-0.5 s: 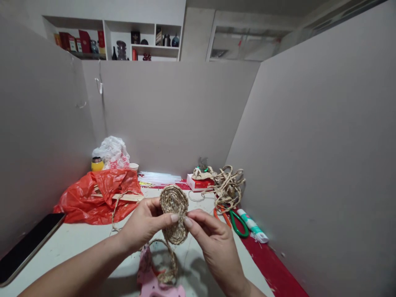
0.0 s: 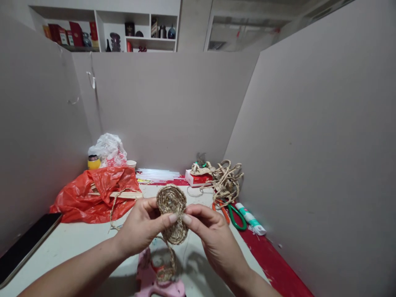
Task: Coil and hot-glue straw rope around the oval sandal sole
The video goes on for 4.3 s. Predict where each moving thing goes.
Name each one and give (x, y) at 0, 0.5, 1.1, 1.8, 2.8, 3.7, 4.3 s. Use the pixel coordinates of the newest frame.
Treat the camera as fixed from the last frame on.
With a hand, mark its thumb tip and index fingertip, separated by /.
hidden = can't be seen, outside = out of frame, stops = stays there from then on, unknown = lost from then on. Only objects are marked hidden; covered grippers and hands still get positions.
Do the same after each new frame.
oval straw sandal sole with trailing rope: (173, 214) (173, 218) (171, 221) (171, 226) (173, 226) (171, 214) (171, 221)
left hand: (179, 218)/(183, 213) (181, 221)/(183, 213) (181, 224)/(176, 216) (180, 225)/(178, 223) (183, 226)/(180, 225) (180, 218)/(176, 215) (182, 233)/(179, 224)
right hand: (183, 217)/(184, 217) (183, 217)/(183, 215) (182, 218)/(183, 218) (184, 222)/(185, 222) (184, 220)/(186, 222) (185, 218)/(185, 219) (183, 225)/(183, 223)

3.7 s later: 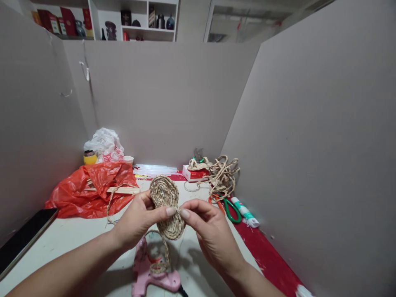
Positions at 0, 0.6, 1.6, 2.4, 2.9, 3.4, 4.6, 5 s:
oval straw sandal sole with trailing rope: (168, 208) (167, 214) (167, 216) (159, 200) (167, 198) (167, 199) (187, 262) (186, 227)
left hand: (176, 212)/(172, 209) (178, 225)/(175, 217) (178, 216)/(176, 215) (166, 194)/(162, 201) (164, 214)/(175, 197) (163, 225)/(178, 200) (150, 244)/(194, 228) (148, 229)/(179, 200)
right hand: (181, 211)/(181, 212) (179, 218)/(179, 216) (180, 213)/(181, 217) (175, 211)/(171, 211) (172, 215)/(169, 216) (172, 221)/(162, 213) (186, 248)/(168, 217) (180, 210)/(174, 192)

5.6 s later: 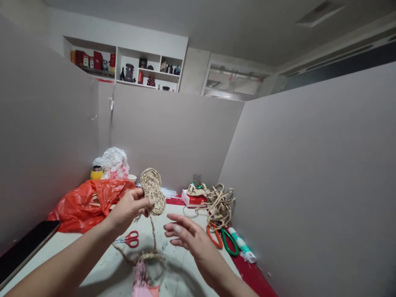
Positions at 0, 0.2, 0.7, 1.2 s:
oval straw sandal sole with trailing rope: (153, 191) (146, 199) (135, 215) (150, 194)
left hand: (157, 203)/(158, 200) (151, 206)/(152, 203) (140, 225)/(144, 223) (120, 217)/(129, 210)
right hand: (174, 223)/(170, 216) (156, 236)/(155, 220) (146, 233)/(145, 230) (167, 204)/(164, 201)

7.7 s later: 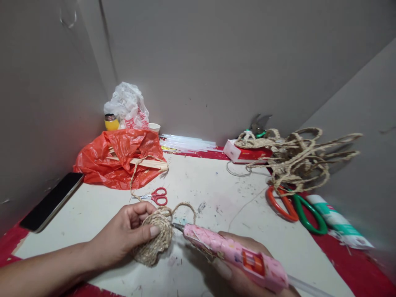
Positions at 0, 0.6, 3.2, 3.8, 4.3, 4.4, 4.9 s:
oval straw sandal sole with trailing rope: (153, 237) (152, 241) (93, 230) (133, 209) (141, 206) (143, 207) (151, 221)
pink hot glue gun: (235, 257) (235, 257) (166, 265) stops
left hand: (161, 229)/(157, 223) (160, 226)/(161, 221) (102, 246)/(113, 237) (154, 214)/(162, 214) (158, 210)/(158, 210) (160, 209)/(156, 210) (162, 205)/(154, 202)
right hand: (205, 252)/(213, 273) (207, 256)/(207, 272) (185, 271)/(171, 236) (215, 231)/(203, 217) (208, 227)/(191, 224) (206, 225)/(189, 223) (199, 224)/(195, 223)

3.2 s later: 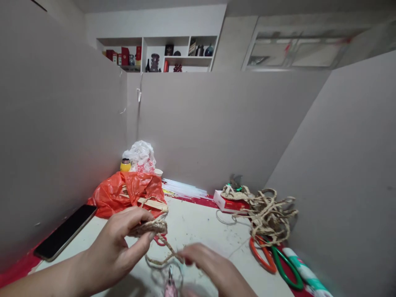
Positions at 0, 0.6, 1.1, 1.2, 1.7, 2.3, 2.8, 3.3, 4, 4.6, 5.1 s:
oval straw sandal sole with trailing rope: (148, 228) (165, 221) (167, 222) (168, 222) (171, 231) (170, 235) (170, 233) (169, 236) (167, 237) (165, 235) (164, 235)
left hand: (152, 236)/(158, 231) (174, 225)/(177, 227) (175, 224)/(175, 226) (177, 223)/(173, 226) (177, 222)/(172, 222) (176, 221)/(173, 220) (174, 215)/(173, 215) (173, 214)/(170, 216) (175, 222)/(171, 214) (176, 221)/(172, 211) (174, 219)/(170, 210)
right hand: (187, 275)/(180, 244) (201, 232)/(196, 225) (199, 237)/(191, 228) (198, 237)/(191, 227) (195, 237)/(193, 232) (192, 240)/(188, 233) (188, 241)/(181, 226) (182, 241)/(178, 223) (180, 239)/(175, 226) (180, 247)/(174, 228) (173, 249)/(171, 230)

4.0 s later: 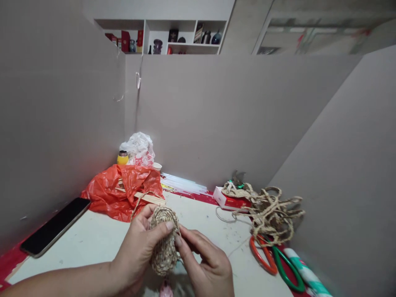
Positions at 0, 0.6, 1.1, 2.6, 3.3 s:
oval straw sandal sole with trailing rope: (164, 240) (161, 237) (160, 236) (130, 195) (121, 180)
left hand: (174, 223)/(169, 213) (175, 222)/(170, 210) (172, 220)/(168, 209) (137, 182)/(142, 175) (128, 169)/(132, 163)
right hand: (179, 242)/(173, 228) (178, 250)/(172, 230) (170, 252)/(169, 232) (195, 228)/(189, 230) (241, 217)/(235, 205)

